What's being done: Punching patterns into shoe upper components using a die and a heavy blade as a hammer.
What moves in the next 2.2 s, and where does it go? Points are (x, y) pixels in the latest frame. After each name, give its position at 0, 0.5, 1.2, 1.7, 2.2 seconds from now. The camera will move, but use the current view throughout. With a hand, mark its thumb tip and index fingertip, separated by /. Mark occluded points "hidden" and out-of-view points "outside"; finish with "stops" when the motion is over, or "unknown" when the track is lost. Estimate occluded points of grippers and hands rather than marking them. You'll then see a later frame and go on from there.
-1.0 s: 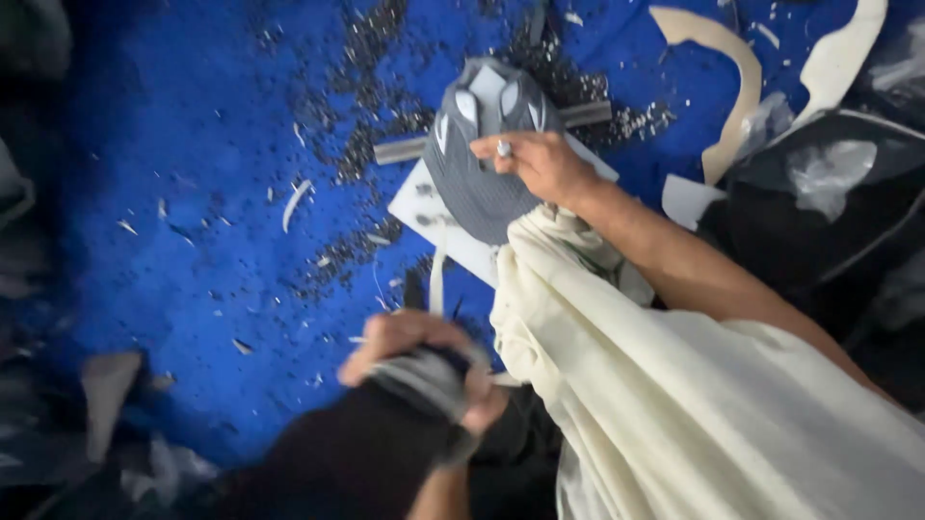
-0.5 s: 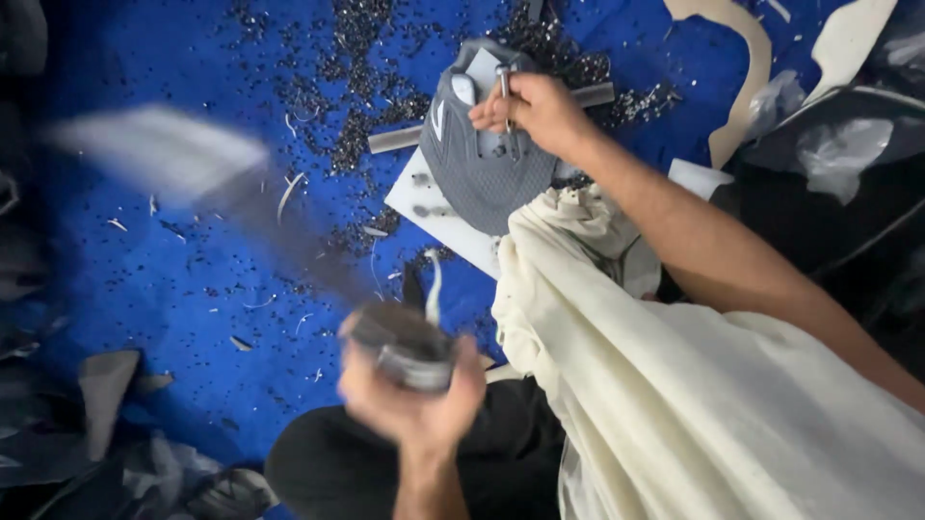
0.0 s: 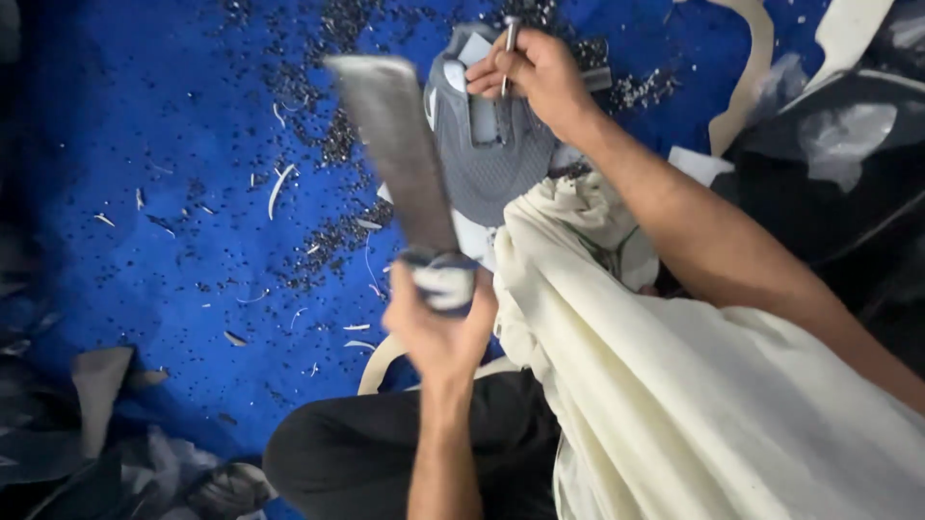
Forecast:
heavy steel blade with wrapped handle: (402, 176) (441, 167) (208, 315) (388, 198) (389, 324)
slim metal punch die: (509, 56) (513, 30) (502, 20) (500, 24) (455, 127)
left hand: (481, 269)/(446, 268) (499, 259)/(459, 252) (470, 294)/(405, 275) (458, 273)/(424, 270) (472, 270)/(447, 263)
right hand: (496, 64)/(494, 72) (494, 38)/(494, 55) (493, 13)/(488, 25) (501, 4)/(487, 10) (449, 122)/(440, 118)

